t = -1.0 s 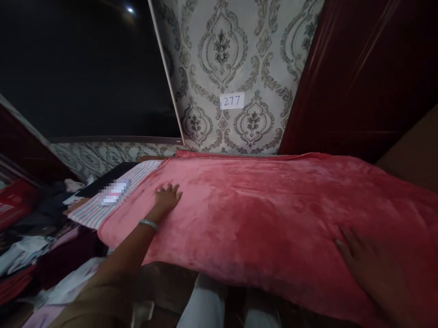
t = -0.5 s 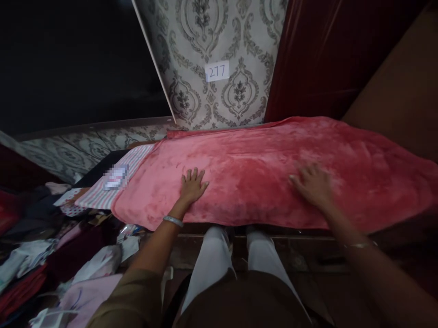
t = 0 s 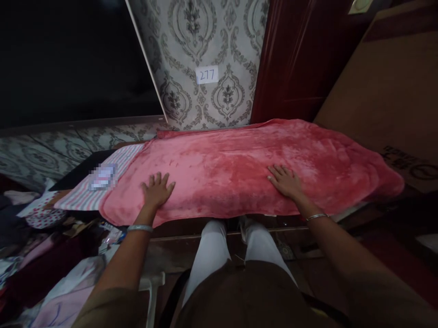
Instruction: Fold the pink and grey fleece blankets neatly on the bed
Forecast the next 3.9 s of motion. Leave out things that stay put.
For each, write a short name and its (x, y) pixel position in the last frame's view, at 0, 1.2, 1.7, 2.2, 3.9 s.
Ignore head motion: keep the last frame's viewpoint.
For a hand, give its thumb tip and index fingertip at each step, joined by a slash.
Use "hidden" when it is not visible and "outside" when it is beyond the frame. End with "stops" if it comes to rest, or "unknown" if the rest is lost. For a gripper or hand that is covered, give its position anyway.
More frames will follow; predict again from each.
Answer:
pink fleece blanket: (241, 169) (237, 158) (246, 148) (243, 160) (243, 160)
right hand: (269, 176)/(268, 168) (373, 165)/(384, 163) (394, 168)/(396, 167) (337, 158)/(340, 157) unknown

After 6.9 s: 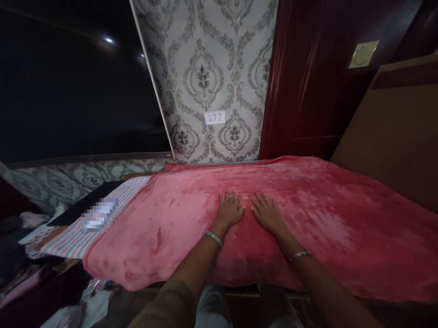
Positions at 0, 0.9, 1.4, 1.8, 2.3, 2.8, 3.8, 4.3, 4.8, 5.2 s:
left hand: (244, 208)/(240, 197) (204, 198)/(202, 189) (212, 201)/(212, 192) (213, 201)/(212, 192) (213, 201)/(211, 193) (263, 212)/(259, 198) (219, 195)/(213, 185) (236, 204)/(234, 194) stops
right hand: (253, 209)/(250, 198) (249, 206)/(248, 196) (301, 200)/(302, 193) (320, 197)/(320, 191) (252, 206)/(248, 196) (275, 205)/(275, 195) (273, 202)/(273, 194) (291, 191)/(291, 186) unknown

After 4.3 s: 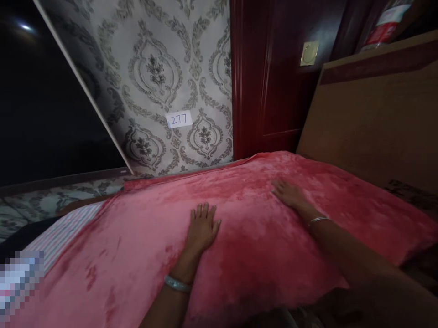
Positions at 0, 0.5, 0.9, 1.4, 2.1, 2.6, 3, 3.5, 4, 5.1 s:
left hand: (217, 219)/(214, 206) (217, 218)/(214, 207) (215, 218)/(211, 207) (225, 218)/(225, 204) (158, 218)/(150, 211) (180, 231)/(178, 218) (182, 231)/(180, 218) (209, 235)/(205, 216) (162, 257)/(159, 238) (225, 238)/(224, 220)

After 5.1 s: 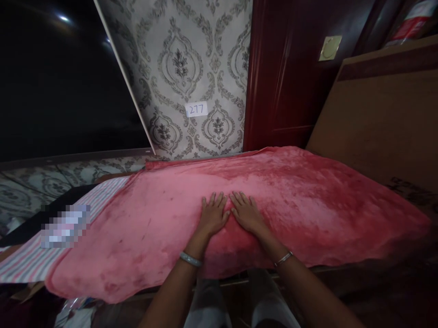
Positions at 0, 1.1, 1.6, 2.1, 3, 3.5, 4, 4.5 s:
left hand: (228, 211)/(228, 198) (225, 209)/(222, 195) (219, 189)/(217, 181) (147, 199)/(141, 197) (143, 201)/(141, 197) (150, 200)/(144, 196) (190, 202)/(191, 198) (205, 195)/(205, 197)
right hand: (233, 209)/(229, 196) (303, 194)/(305, 188) (302, 196)/(304, 189) (302, 194)/(304, 189) (285, 180)/(285, 175) (313, 196)/(311, 191) (259, 196)/(255, 192) (250, 195)/(248, 194)

